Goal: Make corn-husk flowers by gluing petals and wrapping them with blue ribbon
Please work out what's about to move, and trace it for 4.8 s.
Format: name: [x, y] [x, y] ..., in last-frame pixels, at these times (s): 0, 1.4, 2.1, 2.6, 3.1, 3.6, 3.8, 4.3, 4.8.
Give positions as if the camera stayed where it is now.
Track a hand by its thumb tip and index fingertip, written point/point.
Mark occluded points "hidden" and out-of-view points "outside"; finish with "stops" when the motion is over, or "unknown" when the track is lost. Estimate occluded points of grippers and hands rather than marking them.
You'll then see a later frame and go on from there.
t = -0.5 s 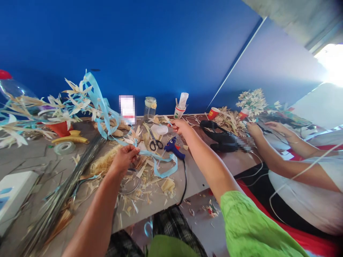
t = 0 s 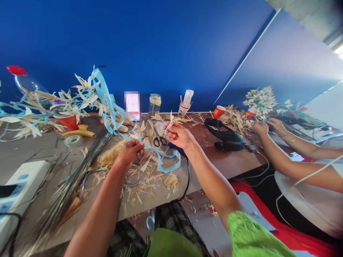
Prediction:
small corn-husk flower: [170, 123] [155, 138] stops
right hand: [168, 129]/[168, 125] [148, 144]/[148, 144] [148, 143]/[148, 144] [147, 145]/[148, 145] [148, 145]/[149, 146] [148, 149]/[153, 149] [148, 146]/[151, 151] [149, 146]/[152, 150] [152, 143]/[153, 142]

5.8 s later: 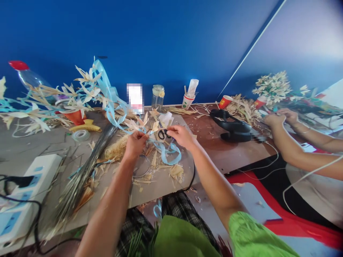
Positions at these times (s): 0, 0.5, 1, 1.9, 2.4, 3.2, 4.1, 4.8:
blue hot glue gun: [180, 135] [180, 135] [193, 126] [179, 143] [171, 139] [200, 123] [179, 146] [174, 146]
small corn-husk flower: [156, 128] hidden hidden [171, 130] [164, 127] [196, 111] [163, 141] [158, 141]
light blue ribbon strip: [169, 160] [169, 161] [172, 161] [154, 167] [153, 166] [176, 155] [179, 135] [178, 135]
right hand: [166, 133]/[165, 131] [179, 143]/[186, 138] [193, 131]/[193, 129] [180, 140]/[173, 145] [169, 136]/[165, 142] [195, 115]/[194, 120] [169, 152]/[171, 157] [164, 150]/[171, 156]

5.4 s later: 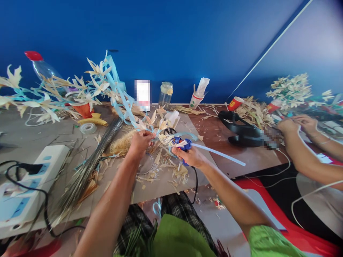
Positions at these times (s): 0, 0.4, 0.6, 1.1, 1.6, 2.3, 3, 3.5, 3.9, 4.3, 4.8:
blue hot glue gun: [183, 146] [179, 148] [183, 146] [183, 148] [186, 148] [194, 127] [187, 129] stops
small corn-husk flower: [166, 139] [165, 142] [166, 140] [165, 141] [170, 140] [166, 133] [162, 126] stops
light blue ribbon strip: [184, 134] [183, 135] [184, 134] [183, 134] [184, 136] [183, 154] [174, 155] [187, 144] stops
right hand: [172, 149]/[179, 156] [170, 151]/[176, 159] [171, 150]/[177, 157] [170, 151]/[175, 158] [176, 150]/[180, 157] [188, 129]/[193, 130] [158, 138]/[159, 139] [155, 138]/[160, 141] [158, 138]/[162, 140] [158, 137]/[160, 140] [160, 135]/[161, 139]

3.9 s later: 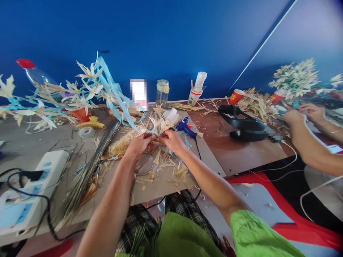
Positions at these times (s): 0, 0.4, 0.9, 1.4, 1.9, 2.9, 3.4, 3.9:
light blue ribbon strip: [186, 142] [187, 143] [186, 142] [187, 143] [186, 143] [186, 144] [185, 143] [170, 153]
left hand: [157, 137]/[154, 138] [157, 136]/[153, 137] [157, 134]/[155, 135] [158, 136]/[154, 137] [159, 135]/[153, 136] [159, 138]/[156, 137] [158, 137]/[159, 135] [159, 138]/[161, 135]

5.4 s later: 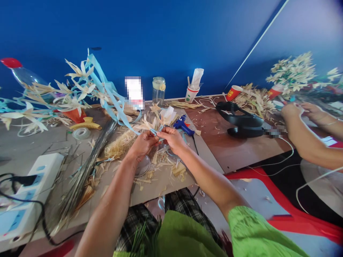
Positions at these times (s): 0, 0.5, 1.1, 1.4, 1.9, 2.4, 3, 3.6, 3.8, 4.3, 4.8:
corn-husk flower sprig on blue-wrapped stem: [150, 126] [152, 123] [153, 122] [151, 122] [154, 123] [153, 125] [157, 126] [160, 125] [157, 123] stops
light blue ribbon strip: [167, 148] [168, 149] [166, 150] [167, 150] [168, 150] [167, 149] [166, 148] [168, 150] [169, 149] [171, 150] [173, 152]
left hand: [161, 138]/[158, 137] [159, 137]/[156, 135] [160, 134]/[154, 134] [157, 135]/[151, 134] [158, 137]/[155, 134] [156, 133]/[155, 136] [159, 136]/[158, 138] [161, 135]/[157, 137] [159, 135]/[157, 136] [159, 136]/[155, 138] [160, 137]/[154, 139]
right hand: [156, 132]/[161, 134] [158, 131]/[160, 132] [159, 130]/[161, 130] [156, 132]/[158, 134] [156, 131]/[159, 133] [156, 132]/[157, 133] [157, 135]/[158, 135] [159, 130]/[160, 130] [161, 130]/[164, 131] [160, 130]/[162, 130] [159, 141]/[159, 140]

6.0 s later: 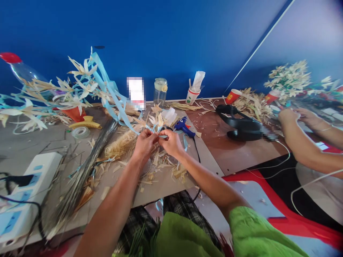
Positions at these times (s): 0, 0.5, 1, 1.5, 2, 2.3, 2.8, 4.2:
corn-husk flower sprig on blue-wrapped stem: [153, 125] [157, 122] [156, 124] [157, 124] [158, 125] [156, 127] [153, 126] [146, 124]
light blue ribbon strip: [185, 143] [169, 150] [169, 153] [168, 153] [169, 154] [167, 155] [168, 156] [172, 152]
left hand: [160, 133]/[154, 136] [157, 136]/[157, 137] [159, 137]/[161, 136] [160, 137]/[163, 136] [161, 138]/[162, 138] [159, 139]/[160, 143] [160, 140]/[162, 141] [156, 132]/[153, 136]
right hand: [159, 139]/[157, 138] [160, 139]/[158, 137] [160, 142]/[159, 140] [160, 143]/[161, 141] [162, 142]/[164, 139] [160, 146]/[164, 143] [160, 144]/[161, 142] [156, 141]/[159, 139]

